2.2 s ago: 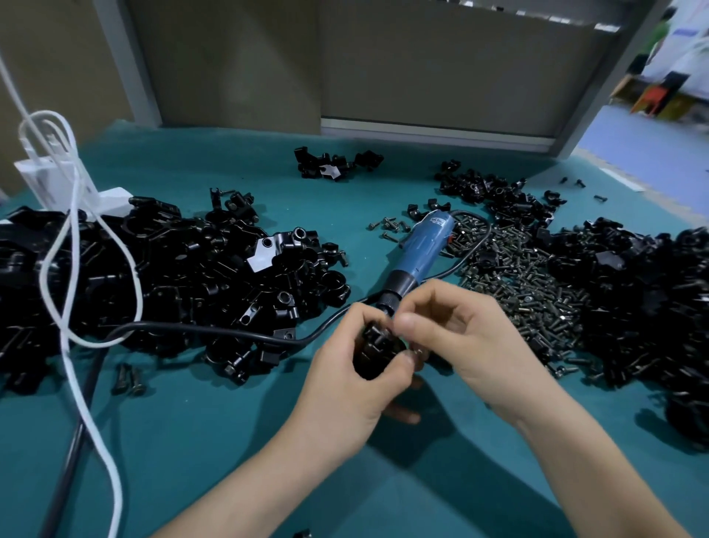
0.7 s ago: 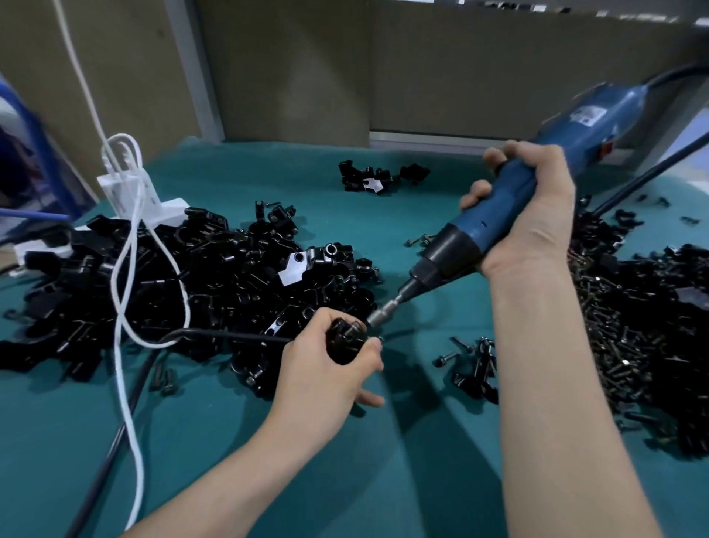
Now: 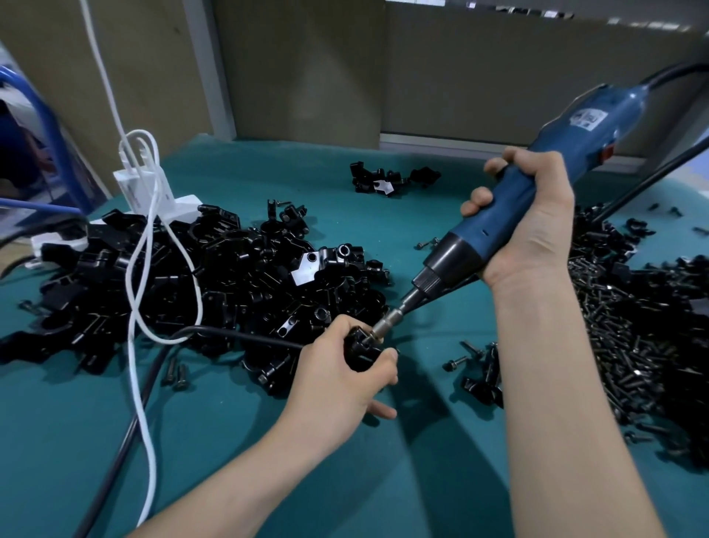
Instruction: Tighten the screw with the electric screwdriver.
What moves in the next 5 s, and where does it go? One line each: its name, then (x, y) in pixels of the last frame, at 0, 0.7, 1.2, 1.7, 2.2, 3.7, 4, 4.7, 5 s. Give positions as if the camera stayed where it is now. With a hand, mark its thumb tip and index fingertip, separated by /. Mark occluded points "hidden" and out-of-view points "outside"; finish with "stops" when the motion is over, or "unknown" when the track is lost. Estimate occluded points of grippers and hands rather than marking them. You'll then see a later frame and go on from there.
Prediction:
blue electric screwdriver: (518, 194) (558, 185) (570, 194) (547, 195) (531, 192) (519, 198) (519, 201) (581, 204) (605, 206)
black clamp assembly with screws: (362, 348) (413, 432) (381, 407) (376, 389) (377, 392) (376, 386) (378, 394) (389, 360) (393, 346)
left hand: (392, 350)/(380, 348) (445, 415)/(439, 413) (413, 382)/(416, 387) (401, 367)/(396, 368) (401, 369)/(396, 376) (392, 362)/(393, 369) (416, 367)/(411, 377) unknown
right hand: (501, 156)/(511, 168) (572, 145)/(526, 112) (593, 156)/(545, 126) (552, 144)/(517, 138) (517, 150)/(505, 140) (512, 158)/(487, 148) (511, 148)/(490, 136) unknown

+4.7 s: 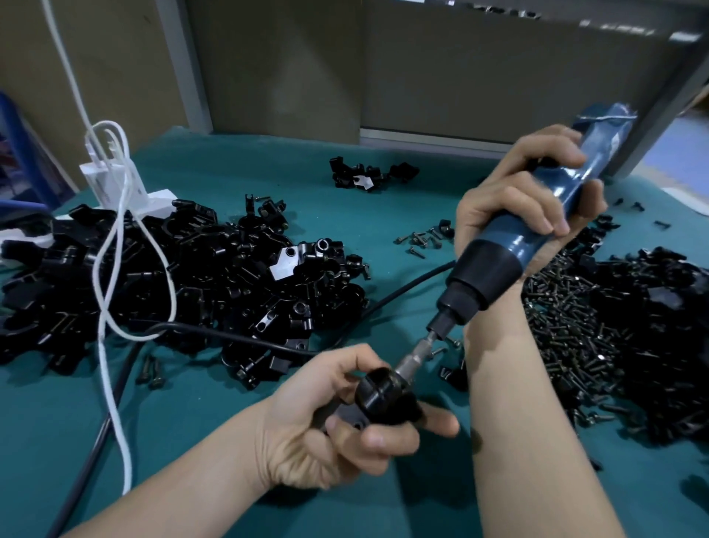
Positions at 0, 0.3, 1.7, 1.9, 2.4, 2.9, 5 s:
blue electric screwdriver: (542, 201) (561, 201) (508, 199) (526, 198) (502, 197) (472, 200) hidden
black clamp assembly with screws: (365, 351) (369, 338) (346, 320) (340, 319) (340, 323) (337, 334) (574, 310)

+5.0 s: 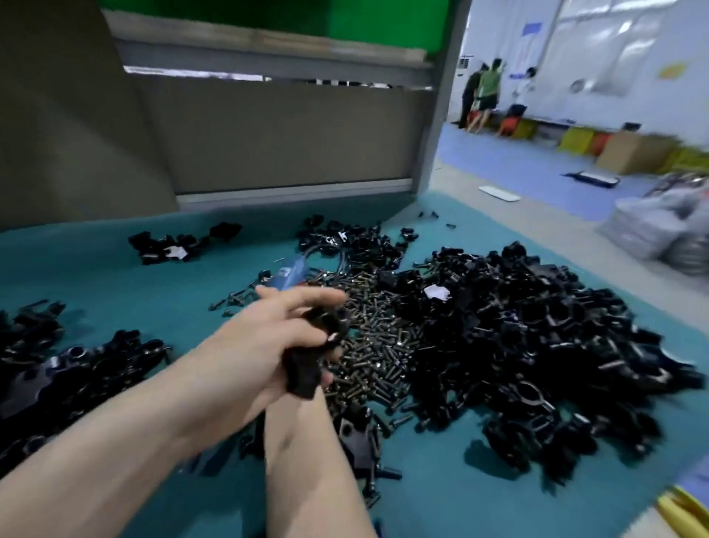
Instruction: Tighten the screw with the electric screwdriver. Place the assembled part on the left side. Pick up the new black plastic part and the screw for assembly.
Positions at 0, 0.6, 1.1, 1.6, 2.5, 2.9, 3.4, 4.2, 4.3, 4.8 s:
black clamp assembly with screws: (314, 346) (501, 206) hidden hidden hidden hidden hidden hidden hidden hidden
black plastic bracket with flat tab: (175, 251) (175, 251) (175, 251) (175, 253) (173, 260) (177, 411) (162, 393) (156, 400) (157, 402) (152, 409)
small black plastic clamp cap: hidden hidden hidden hidden (217, 224) (240, 350) (210, 361) (187, 377) (188, 378) (175, 387)
left hand: (334, 332)/(352, 303) (506, 210)/(503, 197) (332, 252)/(339, 249) (240, 196)/(240, 203) (186, 240)/(207, 237) (180, 385)/(186, 351) (198, 398)/(170, 371) (189, 404)/(185, 365) (186, 406)/(184, 363) (186, 408)/(173, 363)

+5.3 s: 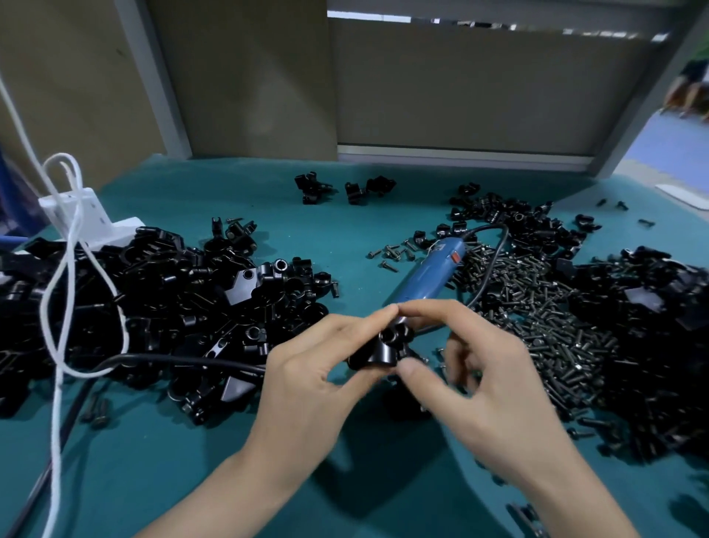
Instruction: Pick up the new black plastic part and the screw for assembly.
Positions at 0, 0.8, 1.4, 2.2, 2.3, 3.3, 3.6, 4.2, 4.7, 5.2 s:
black plastic bracket with flat tab: (377, 351) (458, 439) (456, 448) (454, 453) (456, 456) (446, 450) (448, 452) (445, 444) (442, 443) (446, 451)
small black plastic clamp cap: (391, 338) (464, 420) (466, 428) (469, 439) (471, 442) (453, 435) (452, 435) (465, 432) stops
small metal screw: hidden (461, 360) (461, 360) (461, 360) (452, 366) (444, 432) hidden hidden hidden hidden
left hand: (393, 363)/(393, 296) (470, 468)/(476, 407) (462, 472)/(467, 420) (473, 481)/(470, 415) (473, 481)/(471, 419) (469, 478)/(481, 425) (475, 481)/(488, 418) (474, 468)/(461, 404) (478, 475)/(481, 405) (479, 486)/(491, 421)
right hand: (396, 367)/(393, 320) (467, 453)/(473, 403) (479, 478)/(474, 417) (466, 362)/(460, 346) (447, 378)/(445, 361) (441, 435)/(464, 430) (446, 441)/(471, 447) (490, 459)/(489, 458) (480, 456)/(488, 458) (481, 448)/(488, 450)

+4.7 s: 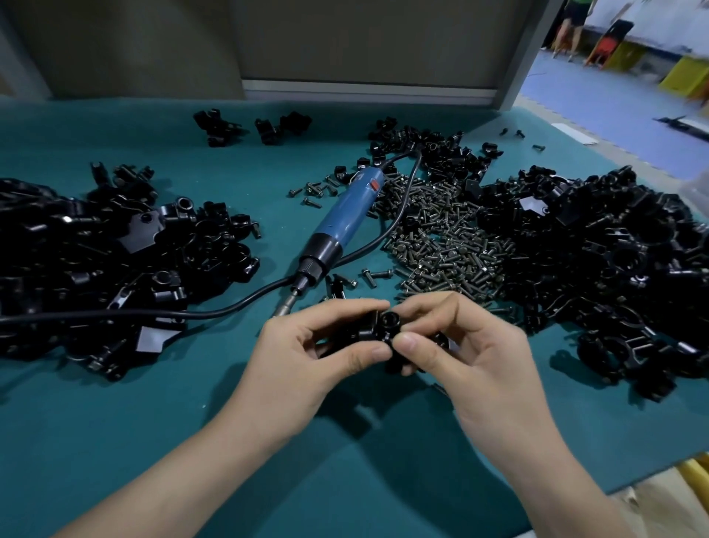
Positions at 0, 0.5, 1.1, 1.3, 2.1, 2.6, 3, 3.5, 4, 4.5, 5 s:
black plastic bracket with flat tab: (363, 337) (367, 341) (367, 347) (369, 356) (362, 332) (360, 331) (357, 328) (363, 331) (364, 332) (363, 344) (354, 344)
small black plastic clamp cap: (384, 326) (384, 324) (371, 323) (372, 322) (375, 320) (373, 320) (368, 314) (373, 318) (363, 297) stops
small metal screw: hidden hidden hidden hidden (356, 319) (354, 319) (353, 315) (357, 316) (335, 298) (340, 294) (341, 291)
small metal screw: hidden hidden hidden hidden hidden (426, 204) (398, 291) (387, 309) (386, 302) (385, 293) (385, 294)
left hand: (396, 355)/(395, 298) (397, 362)/(403, 307) (396, 366)/(397, 311) (401, 378)/(393, 329) (379, 356)/(374, 310) (380, 353)/(373, 308) (389, 348)/(372, 302) (383, 347)/(374, 303) (382, 331)/(370, 290) (365, 327)/(373, 297) (373, 318)/(377, 303)
right hand: (396, 338)/(405, 341) (397, 332)/(403, 334) (370, 329)/(383, 330) (355, 340)/(368, 337) (434, 232)/(434, 231) (439, 209)/(424, 208) (386, 305)/(395, 292) (388, 314)/(388, 315) (374, 292)/(369, 295) (381, 283)/(372, 284) (386, 291)/(377, 286)

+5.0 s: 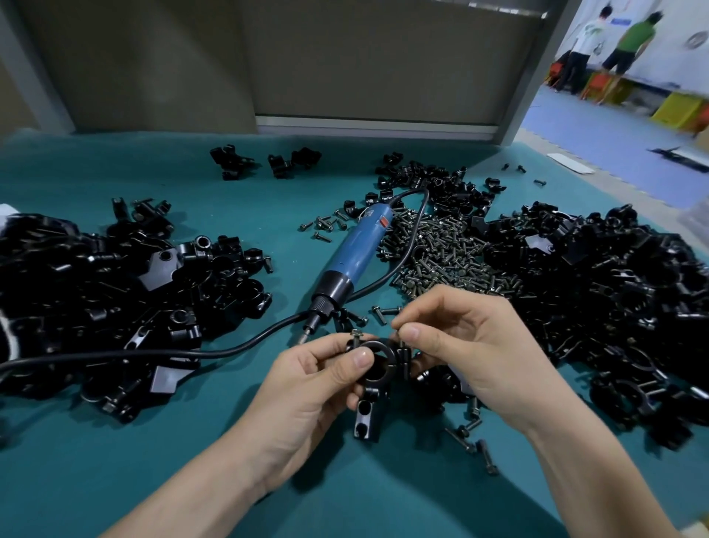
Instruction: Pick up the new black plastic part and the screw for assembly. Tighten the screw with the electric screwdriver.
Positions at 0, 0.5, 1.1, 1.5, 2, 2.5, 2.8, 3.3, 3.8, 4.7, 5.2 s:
blue electric screwdriver: (352, 256) (352, 256) (352, 256) (352, 256) (352, 256) (352, 256) (348, 253) (401, 158) (405, 156) (394, 156) (386, 157)
black plastic bracket with flat tab: (370, 390) (370, 387) (340, 382) (337, 364) (340, 366) (295, 330) (234, 306) (244, 313) (253, 317) (261, 325) (260, 325)
small black plastic clamp cap: (379, 345) (378, 344) (359, 340) (344, 336) (336, 336) (304, 311) (238, 286) (248, 294) (255, 299) (262, 307) (261, 307)
small metal screw: (357, 336) (354, 335) (328, 328) (322, 324) (322, 330) (295, 306) (230, 281) (253, 292) (255, 296) stops
small metal screw: (401, 341) (399, 337) (368, 335) (363, 338) (364, 341) (334, 312) (274, 282) (278, 293) (279, 300) (273, 305) (271, 309)
left hand: (389, 364)/(391, 347) (370, 360)/(385, 348) (364, 339)/(373, 324) (364, 334)/(366, 332) (355, 345)/(363, 343) (336, 322)/(333, 316) (268, 282)/(254, 281) (282, 290)/(266, 292) (290, 305)/(273, 305) (299, 312)/(277, 312) (298, 311)/(275, 316)
right hand: (402, 338)/(393, 332) (392, 386)/(387, 326) (362, 373)/(368, 320) (342, 364)/(355, 314) (365, 358)/(354, 349) (353, 236)/(370, 230) (324, 249)/(384, 229) (404, 114)/(393, 134) (429, 86)/(399, 98) (386, 105)/(384, 117) (377, 107)/(375, 118)

